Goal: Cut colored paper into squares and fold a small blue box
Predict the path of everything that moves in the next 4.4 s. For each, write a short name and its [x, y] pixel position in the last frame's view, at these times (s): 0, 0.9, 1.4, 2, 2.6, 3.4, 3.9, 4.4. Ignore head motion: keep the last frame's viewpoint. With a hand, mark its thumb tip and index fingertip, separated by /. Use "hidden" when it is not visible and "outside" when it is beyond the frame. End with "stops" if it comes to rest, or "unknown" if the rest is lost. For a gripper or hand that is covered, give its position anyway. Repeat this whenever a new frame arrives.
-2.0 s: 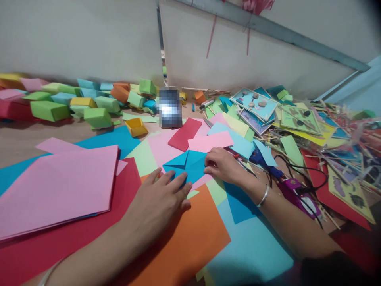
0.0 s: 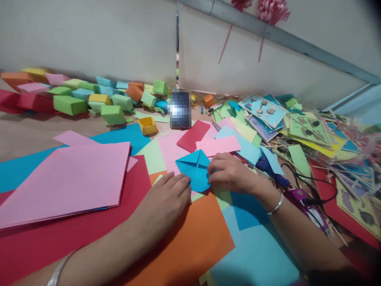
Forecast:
left hand: [182, 192]/[188, 190] [189, 192]/[187, 195] [187, 191]/[185, 199] [192, 193]/[198, 183] [193, 193]/[198, 179] [190, 195]/[191, 198] [187, 186]/[184, 194] [190, 184]/[185, 189]
right hand: [207, 180]/[210, 184] [202, 172]/[210, 175] [201, 172]/[209, 175] [201, 172]/[209, 175] [211, 174]/[217, 171] [214, 173]/[213, 173] [209, 176]/[207, 180] [207, 176]/[207, 181]

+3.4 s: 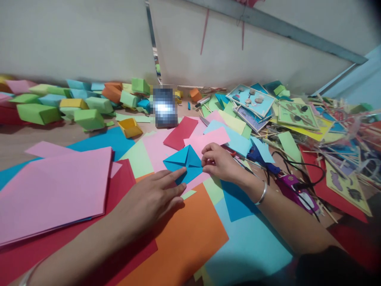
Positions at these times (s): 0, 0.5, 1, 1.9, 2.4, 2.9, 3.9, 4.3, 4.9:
folded blue paper square: [184, 164] [183, 166] [183, 165] [181, 167] [181, 167] [181, 170] [179, 166] [181, 173] [181, 157]
left hand: [180, 194]/[182, 197] [177, 184]/[175, 193] [179, 182]/[176, 188] [170, 172]/[170, 182] [168, 170]/[170, 167] [171, 171]/[170, 172] [179, 168]/[172, 163] [177, 172]/[173, 168] [158, 162]/[172, 147]
right hand: [205, 168]/[203, 169] [199, 172]/[198, 176] [197, 172]/[199, 177] [192, 168]/[193, 173] [190, 165]/[192, 169] [189, 164]/[194, 167] [185, 167]/[190, 165] [191, 170]/[189, 165] [194, 167]/[192, 160]

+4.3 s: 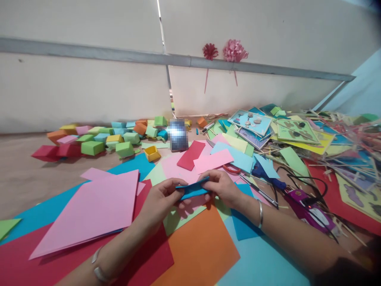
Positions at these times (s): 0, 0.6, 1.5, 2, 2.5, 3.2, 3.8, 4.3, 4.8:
folded blue paper square: [193, 189] [193, 175] [187, 200] [191, 209] [199, 204] [201, 203] [200, 200] [197, 195] [201, 203]
left hand: [190, 188]/[186, 185] [177, 179]/[185, 168] [191, 201]/[191, 205] [190, 220]/[196, 219] [198, 215]/[208, 212] [196, 212]/[208, 206] [187, 204]/[198, 204] [183, 202]/[198, 189] [187, 209]/[195, 209]
right hand: [201, 186]/[199, 183] [203, 183]/[201, 177] [201, 198]/[190, 205] [197, 210]/[198, 210] [206, 201]/[209, 205] [209, 194]/[217, 202] [208, 195]/[215, 197] [203, 195]/[209, 194] [211, 197]/[217, 202]

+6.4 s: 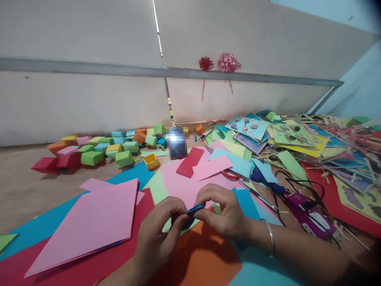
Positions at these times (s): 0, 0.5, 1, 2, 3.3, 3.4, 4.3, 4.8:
folded blue paper square: [192, 214] [190, 221] [189, 223] [182, 197] [190, 207] [190, 207] [191, 214] [193, 221]
left hand: [184, 210]/[186, 221] [186, 210]/[191, 220] [184, 205]/[186, 214] [174, 182]/[170, 194] [194, 211]/[192, 222] [193, 208]/[190, 223] [203, 222]/[205, 229] [210, 224]/[210, 243]
right hand: [192, 214]/[195, 211] [191, 216]/[195, 217] [191, 209]/[195, 212] [191, 209]/[193, 191] [204, 202]/[200, 210] [203, 200]/[200, 207] [203, 208]/[207, 207] [195, 216]/[199, 221]

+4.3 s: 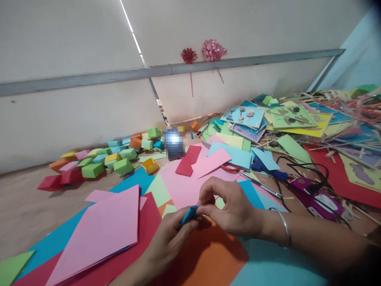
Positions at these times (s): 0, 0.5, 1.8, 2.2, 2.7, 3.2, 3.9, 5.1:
folded blue paper square: [189, 214] [191, 221] [195, 199] [195, 200] [195, 231] [194, 208] [189, 203] [180, 203]
left hand: [202, 220]/[206, 226] [208, 222]/[212, 239] [197, 207]/[204, 215] [197, 211]/[203, 222] [197, 207]/[195, 221] [198, 209]/[198, 206] [197, 212]/[191, 187] [185, 201]/[183, 193]
right hand: [200, 207]/[203, 205] [193, 215]/[197, 221] [211, 167]/[213, 171] [200, 196]/[214, 199] [198, 216]/[215, 206] [197, 186]/[204, 193] [196, 203]/[192, 188] [194, 205]/[192, 211]

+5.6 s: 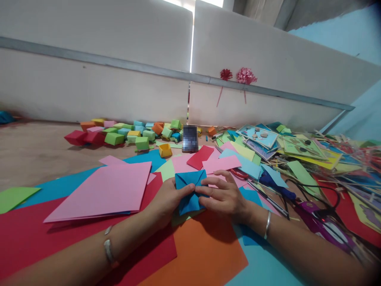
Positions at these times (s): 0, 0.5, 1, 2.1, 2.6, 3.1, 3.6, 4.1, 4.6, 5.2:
folded blue paper square: [191, 191] [194, 185] [194, 187] [206, 170] [205, 172] [202, 172] [202, 174] [200, 177] [201, 179] [202, 180]
left hand: [203, 184]/[198, 183] [204, 187]/[201, 183] [202, 194]/[198, 185] [204, 182]/[195, 175] [202, 181]/[196, 181] [200, 181]/[185, 178] [202, 180]/[196, 179] [201, 181]/[195, 180] [200, 180]/[194, 185] [196, 170]/[193, 169]
right hand: [203, 198]/[200, 205] [208, 186]/[208, 191] [202, 194]/[205, 194] [211, 176]/[216, 179] [213, 175]/[217, 184] [210, 178]/[218, 183] [209, 181]/[212, 168] [207, 178]/[216, 187] [207, 181]/[207, 182] [213, 183]/[206, 178]

